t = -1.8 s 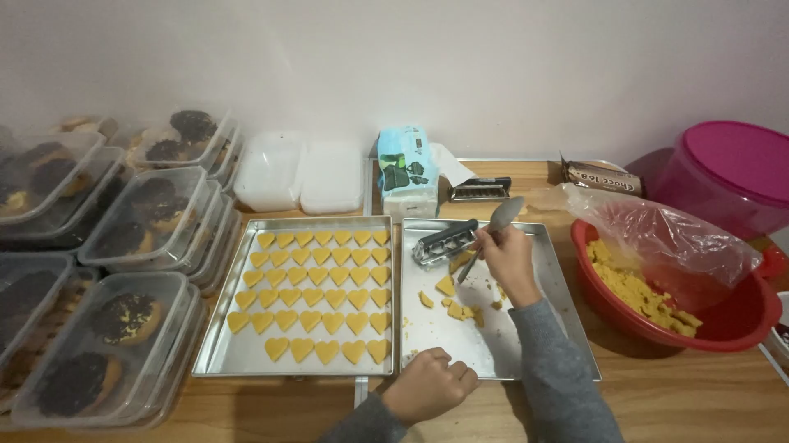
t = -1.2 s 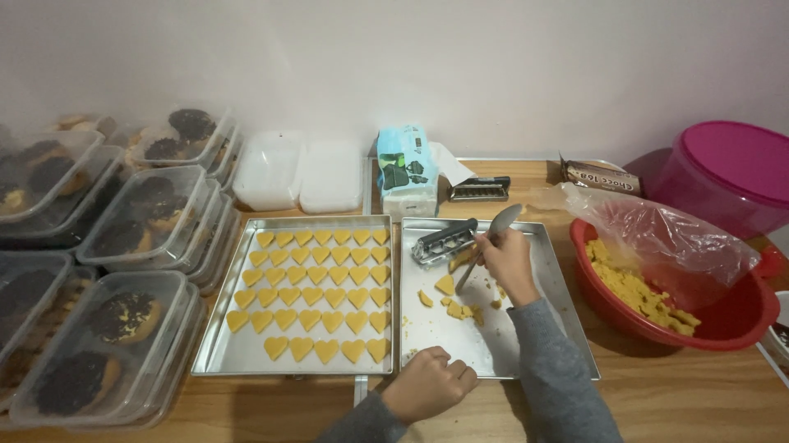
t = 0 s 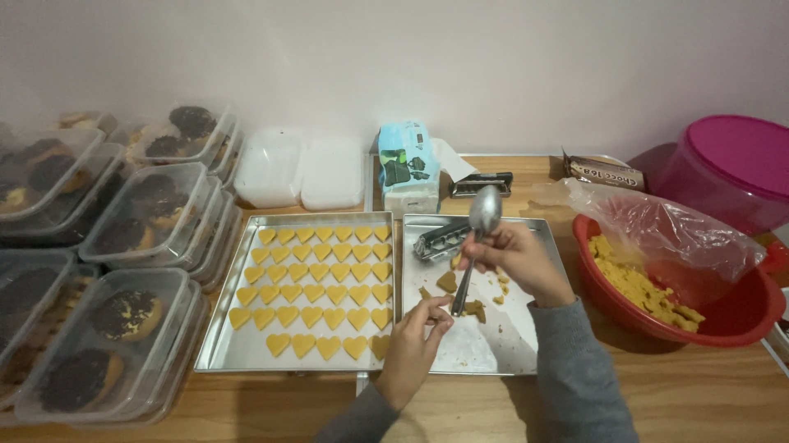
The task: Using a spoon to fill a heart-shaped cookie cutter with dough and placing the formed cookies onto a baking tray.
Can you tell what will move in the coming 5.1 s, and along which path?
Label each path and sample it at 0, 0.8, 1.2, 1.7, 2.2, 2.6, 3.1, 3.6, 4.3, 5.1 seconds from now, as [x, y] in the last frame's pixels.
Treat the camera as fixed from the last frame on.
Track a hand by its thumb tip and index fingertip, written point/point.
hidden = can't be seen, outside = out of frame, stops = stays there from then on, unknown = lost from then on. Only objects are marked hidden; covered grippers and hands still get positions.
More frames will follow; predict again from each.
metal spoon: [475, 246] [496, 240] [497, 246] [497, 253] [498, 250] [492, 255] [483, 253] [471, 248] [447, 277] [468, 237]
heart-shaped dough cookie: [446, 282] [446, 282] [446, 282] [446, 282] [446, 282] [447, 284] [447, 286] [437, 309] [424, 298] [431, 298]
left hand: [448, 324]/[449, 301] [432, 331]/[457, 314] [488, 385]/[466, 358] [481, 368]/[460, 379] [480, 375]/[462, 380] [482, 378]/[463, 378] [456, 322]/[447, 329] [442, 313]/[439, 297] [432, 301]/[416, 279] [425, 297]/[427, 287]
right hand: [466, 248]/[464, 250] [497, 232]/[495, 231] [500, 240]/[496, 239] [496, 247]/[492, 246] [500, 245]/[494, 246] [491, 251]/[485, 251] [483, 248]/[482, 246] [463, 243]/[461, 253] [431, 287]/[430, 277] [460, 239]/[460, 263]

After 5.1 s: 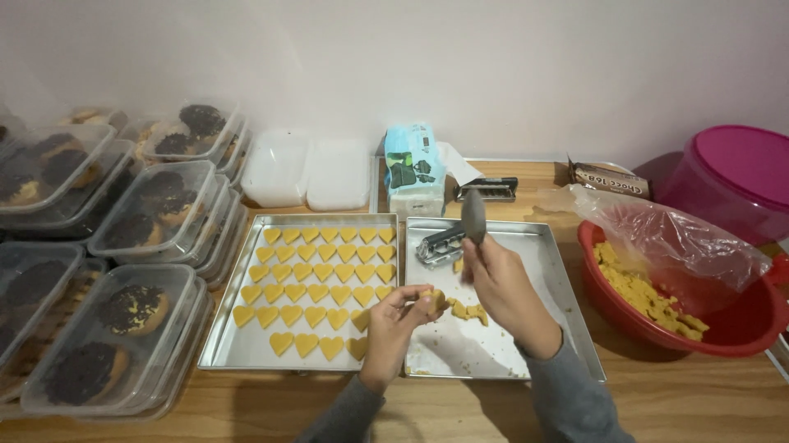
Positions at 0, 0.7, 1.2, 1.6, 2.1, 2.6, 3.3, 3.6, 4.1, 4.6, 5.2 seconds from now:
metal spoon: [472, 240] [443, 270] [472, 248] [453, 261] [457, 265] [500, 234] [453, 292] [453, 299] [489, 245] [489, 245] [482, 245]
heart-shaped dough cookie: [434, 300] [425, 301] [431, 307] [432, 307] [431, 306] [429, 302] [419, 298] [417, 298] [421, 295] [327, 301] [248, 328]
left hand: [429, 298]/[430, 289] [422, 294]/[418, 279] [424, 299]/[421, 285] [429, 302]/[422, 286] [428, 299]/[420, 286] [417, 297]/[424, 286] [423, 299]/[413, 282] [423, 300]/[411, 283] [411, 292]/[411, 281] [328, 300]/[324, 283] [249, 334]/[255, 336]
right hand: [465, 241]/[464, 266] [426, 302]/[429, 294] [463, 247]/[450, 257] [441, 263]/[430, 281] [440, 269]/[428, 281] [485, 239]/[465, 239] [446, 297]/[434, 292] [449, 304]/[428, 295] [469, 250]/[463, 241] [470, 251]/[467, 244] [468, 254]/[462, 248]

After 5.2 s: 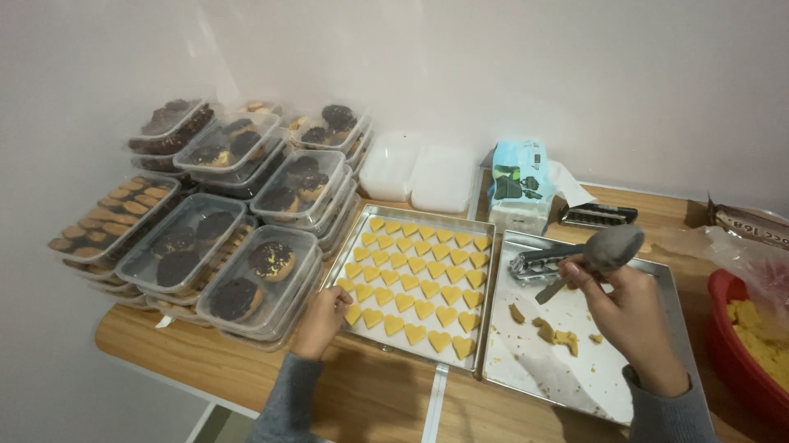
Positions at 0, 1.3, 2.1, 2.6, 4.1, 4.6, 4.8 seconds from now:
metal spoon: [587, 266] [634, 257] [677, 254] stops
right hand: [569, 271]/[563, 265] [616, 258]/[608, 253] [658, 253]/[643, 251] [647, 252]/[633, 248] [651, 253]/[639, 247] stops

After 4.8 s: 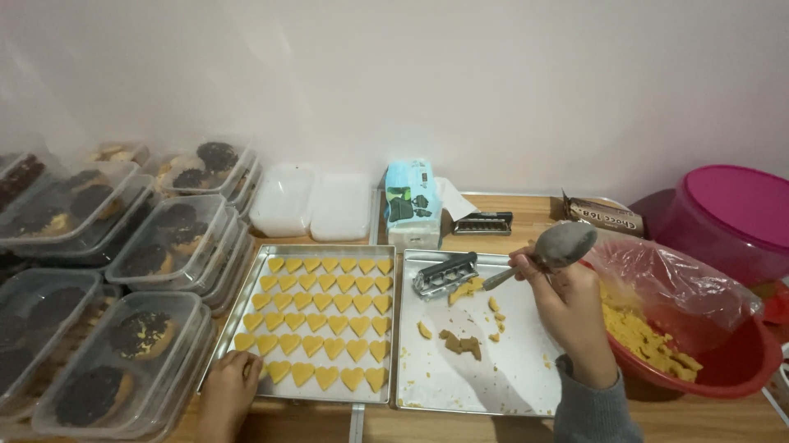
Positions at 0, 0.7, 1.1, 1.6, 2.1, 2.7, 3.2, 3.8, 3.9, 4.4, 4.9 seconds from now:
metal spoon: [538, 260] [541, 258] [541, 260] [544, 261] [549, 257] [541, 259] [551, 257] [559, 255] stops
left hand: [258, 361]/[254, 365] [256, 360]/[254, 363] [257, 359]/[253, 366] [256, 358]/[254, 363] [255, 359]/[254, 363] [308, 333]/[305, 319] [422, 344]/[433, 326] [420, 348]/[431, 331] stops
right hand: [520, 263]/[514, 255] [522, 262]/[517, 253] [524, 264]/[518, 255] [525, 264]/[519, 255] [530, 262]/[526, 249] [525, 258]/[521, 255] [534, 254]/[533, 255] [543, 254]/[541, 251] stops

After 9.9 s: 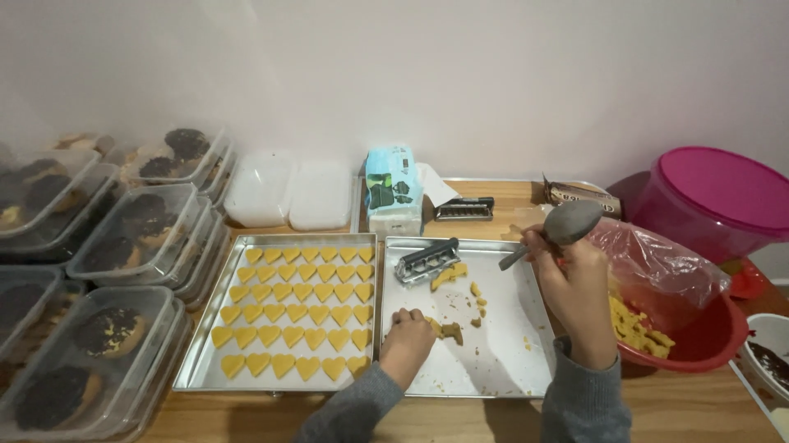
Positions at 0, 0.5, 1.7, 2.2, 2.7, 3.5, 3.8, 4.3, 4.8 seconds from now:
metal spoon: [547, 237] [549, 237] [522, 278] [527, 306] stops
left hand: [404, 338]/[413, 330] [406, 337]/[416, 332] [409, 327]/[415, 327] stops
right hand: [529, 238]/[526, 236] [530, 239]/[526, 236] [507, 280]/[500, 276] [518, 297]/[510, 292] [521, 299]/[514, 292] stops

